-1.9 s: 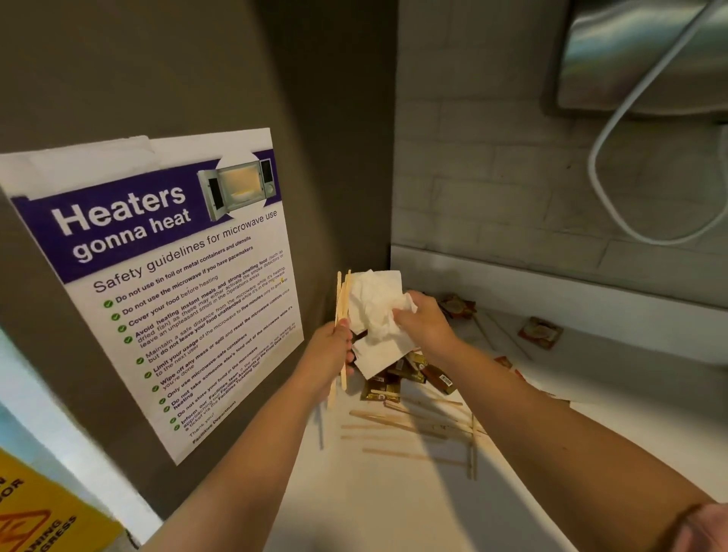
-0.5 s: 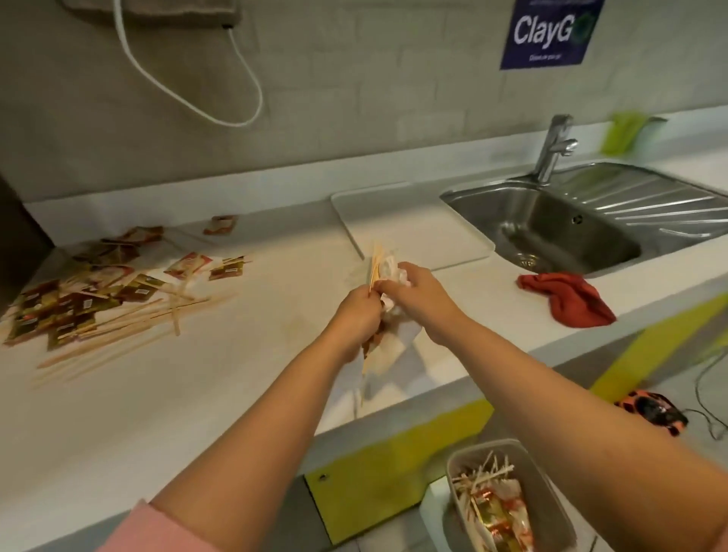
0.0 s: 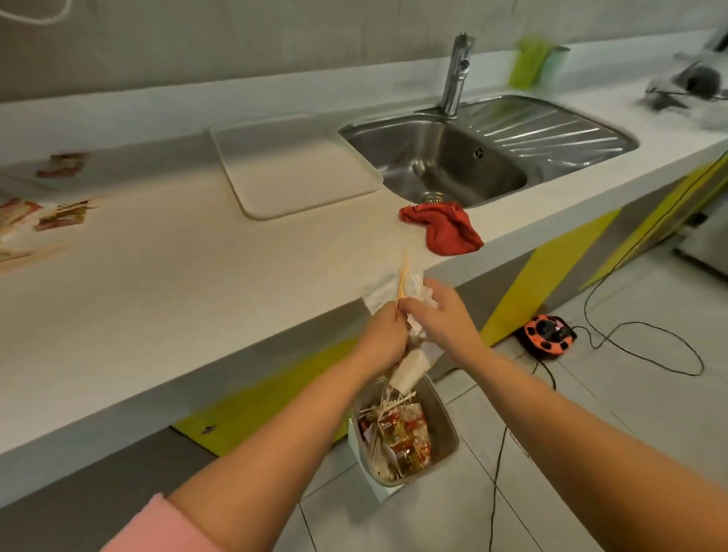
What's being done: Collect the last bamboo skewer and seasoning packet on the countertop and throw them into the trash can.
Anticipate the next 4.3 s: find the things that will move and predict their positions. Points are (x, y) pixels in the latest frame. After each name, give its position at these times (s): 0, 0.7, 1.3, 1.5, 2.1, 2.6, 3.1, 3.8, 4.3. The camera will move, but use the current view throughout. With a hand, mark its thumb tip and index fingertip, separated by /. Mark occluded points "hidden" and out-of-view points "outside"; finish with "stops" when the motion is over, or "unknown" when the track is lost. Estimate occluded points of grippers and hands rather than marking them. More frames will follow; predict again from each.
bundle of wooden sticks: (399, 302) (391, 450) (386, 442) (386, 442) (386, 442) (386, 442) hidden hidden hidden
crumpled white tissue: (412, 302) (429, 432) (415, 416) (418, 417) (406, 420) (406, 420) hidden hidden hidden
left hand: (405, 300)/(419, 311) (392, 442)/(404, 445) (399, 397)/(396, 400) (392, 390)/(396, 386) (368, 379)/(370, 386) (224, 358)/(233, 359) (12, 293)/(24, 298) outside outside
right hand: (398, 303)/(402, 302) (426, 412)/(433, 406) (416, 399)/(427, 388) (421, 401)/(423, 391) (368, 402)/(376, 387) (235, 374)/(259, 365) (49, 316)/(70, 316) outside outside

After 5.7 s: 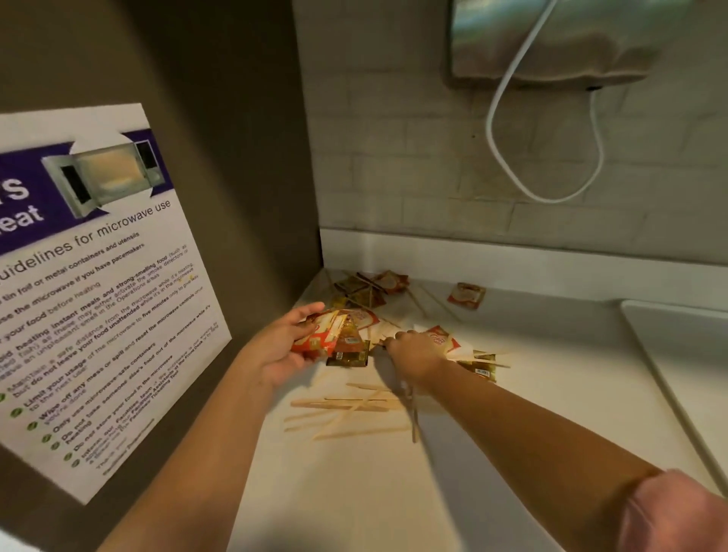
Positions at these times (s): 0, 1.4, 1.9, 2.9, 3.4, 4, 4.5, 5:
stack of red and brown seasoning packets: (324, 333) (381, 327) (380, 329) (385, 325) (383, 322) (389, 331) (401, 343) (428, 387)
red and brown seasoning packet: (466, 295) (466, 295) (466, 295) (466, 295) (468, 306) (483, 320) (438, 311) (452, 380)
red and cream seasoning packet: (440, 339) (440, 339) (435, 341) (392, 312) (390, 309) (396, 318) (407, 329) hidden
left hand: (317, 330)/(326, 309) (384, 315)/(382, 306) (387, 315)/(379, 300) (385, 307)/(385, 306) (383, 303)/(383, 302) (389, 313)/(389, 308) (398, 314)/(401, 314) (427, 344)/(439, 348)
right hand: (391, 350)/(389, 340) (420, 304)/(413, 295) (432, 346)/(422, 320) (424, 294)/(418, 304) (456, 304)/(467, 300) (473, 330)/(474, 310) (447, 274)/(433, 286) (431, 335)/(446, 357)

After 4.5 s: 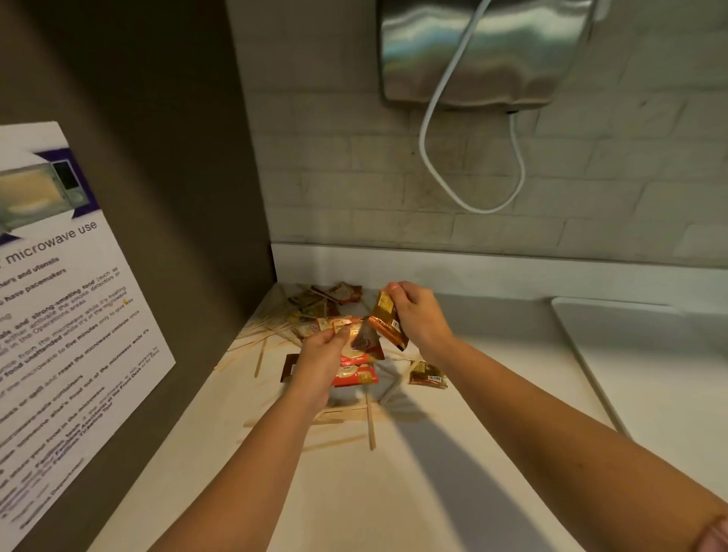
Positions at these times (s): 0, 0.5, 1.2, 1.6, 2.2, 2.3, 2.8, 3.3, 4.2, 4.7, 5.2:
stack of red and brown seasoning packets: (354, 353) (380, 392) (571, 494) outside outside outside outside outside outside hidden hidden
red and brown seasoning packet: (388, 319) (400, 394) (645, 538) outside hidden outside hidden hidden hidden hidden hidden
left hand: (348, 325)/(351, 324) (375, 352)/(386, 354) (577, 441)/(559, 433) outside outside outside outside outside outside outside/(416, 547) (320, 444)/(306, 408)
right hand: (392, 283)/(381, 295) (378, 343)/(394, 362) (582, 457)/(588, 469) outside outside outside outside outside outside outside/(477, 548) (404, 476)/(410, 448)

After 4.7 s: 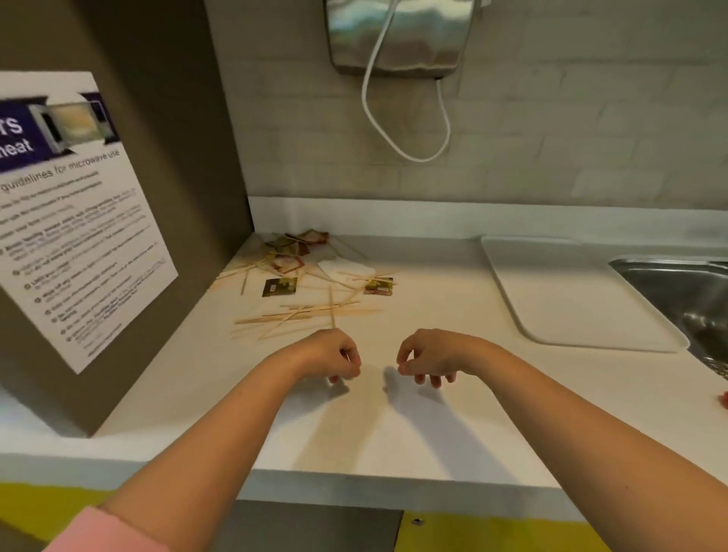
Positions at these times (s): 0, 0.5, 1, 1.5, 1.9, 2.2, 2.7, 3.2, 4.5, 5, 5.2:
bundle of wooden sticks: (298, 314) (311, 314) (311, 321) (298, 314) (277, 314) (257, 307) (264, 267) (255, 273) (282, 301) (251, 308) (251, 309)
left hand: (359, 372)/(360, 369) (295, 329)/(284, 310) (288, 325)/(286, 321) (275, 306)/(276, 307) (263, 303)/(270, 303) (250, 292)/(259, 298) (249, 266)/(252, 285) (244, 273)/(252, 287) (274, 280)/(290, 275) (244, 285)/(258, 286) (244, 286)/(257, 288)
right hand: (399, 366)/(401, 368) (356, 342)/(363, 331) (354, 329)/(364, 322) (349, 311)/(351, 307) (338, 291)/(327, 280) (321, 304)/(315, 302) (319, 302)/(312, 303) (317, 316)/(320, 317) (273, 277)/(277, 277) (327, 316)/(335, 312) (328, 315)/(334, 315)

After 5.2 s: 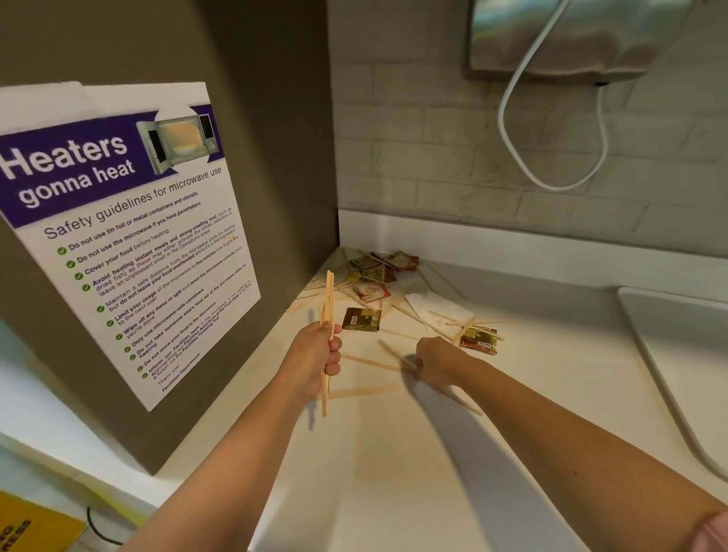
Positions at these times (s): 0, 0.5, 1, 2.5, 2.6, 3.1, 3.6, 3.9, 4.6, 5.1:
bundle of wooden sticks: (328, 340) (324, 350) (334, 351) (353, 357) (361, 361) (452, 411) outside outside outside outside
left hand: (327, 323)/(341, 330) (328, 330)/(341, 338) (334, 330)/(351, 334) (357, 343)/(370, 338) (365, 346)/(379, 342) (455, 383)/(471, 390) (704, 535)/(715, 535) outside outside outside
right hand: (414, 368)/(422, 370) (402, 352)/(410, 364) (344, 338)/(352, 350) (371, 349)/(367, 366) (372, 352)/(367, 368) (455, 401)/(463, 400) outside/(682, 508) outside outside outside

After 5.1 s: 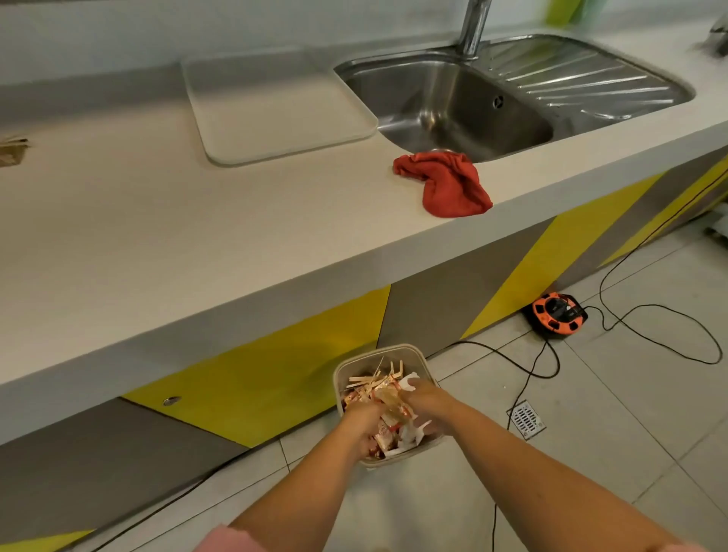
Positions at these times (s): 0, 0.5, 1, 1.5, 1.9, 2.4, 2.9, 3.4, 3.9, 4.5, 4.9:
bundle of wooden sticks: (390, 404) (370, 406) (370, 406) (370, 406) hidden hidden hidden hidden hidden hidden hidden
brown and red seasoning packet: (10, 153) (10, 153) (10, 153) (10, 153) (10, 153) (10, 153) outside outside outside outside hidden
left hand: (388, 409)/(390, 408) (367, 387)/(365, 381) (303, 373)/(304, 365) (16, 253)/(28, 253) outside outside outside outside outside outside outside
right hand: (400, 393)/(398, 391) (394, 386)/(389, 389) (303, 361)/(323, 352) (14, 261)/(57, 263) outside outside outside outside outside outside outside

